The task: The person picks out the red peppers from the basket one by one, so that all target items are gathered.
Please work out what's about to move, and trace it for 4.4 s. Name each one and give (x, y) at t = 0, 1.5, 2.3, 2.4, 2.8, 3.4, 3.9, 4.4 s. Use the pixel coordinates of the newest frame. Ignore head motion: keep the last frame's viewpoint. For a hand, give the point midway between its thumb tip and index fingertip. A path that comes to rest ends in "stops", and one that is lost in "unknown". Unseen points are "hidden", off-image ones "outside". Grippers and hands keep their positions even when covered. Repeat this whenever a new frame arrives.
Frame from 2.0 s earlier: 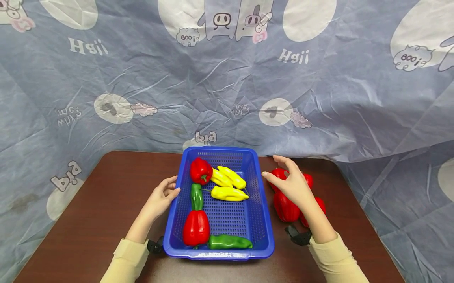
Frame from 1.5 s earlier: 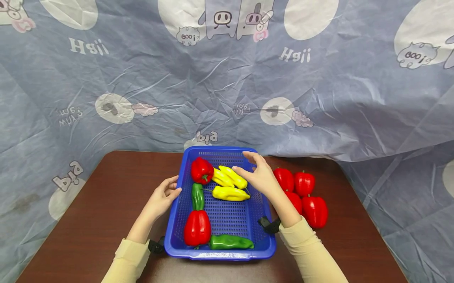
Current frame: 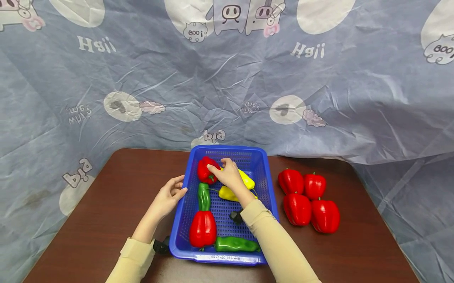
red bell pepper: (208, 171) (227, 162) (268, 167) (276, 169) (295, 185) (311, 217) (310, 235) (307, 241)
right hand: (220, 163) (238, 157) (284, 158) (293, 161) (311, 175) (321, 206) (311, 223) (307, 230)

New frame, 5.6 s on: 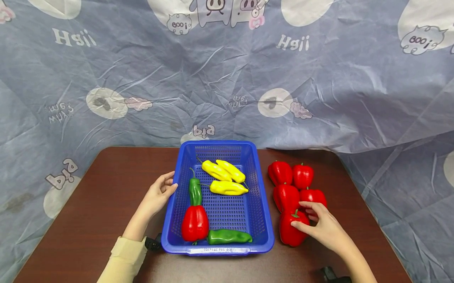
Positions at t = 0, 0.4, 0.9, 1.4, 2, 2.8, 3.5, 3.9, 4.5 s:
right hand: (301, 214) (309, 200) (297, 182) (259, 167) (218, 179) (194, 203) (195, 211) (195, 212) (201, 217)

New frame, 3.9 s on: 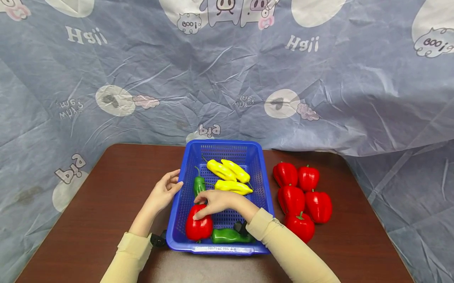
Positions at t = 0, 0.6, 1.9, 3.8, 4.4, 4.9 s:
red bell pepper: (199, 223) (200, 224) (236, 196) (343, 227) (338, 232) (333, 234)
right hand: (200, 211) (205, 216) (249, 190) (354, 233) (350, 239) (339, 243)

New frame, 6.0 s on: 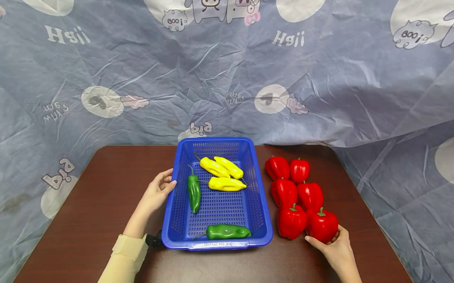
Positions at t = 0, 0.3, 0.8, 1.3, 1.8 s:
right hand: (324, 231) (322, 230) (333, 225) (343, 211) unknown

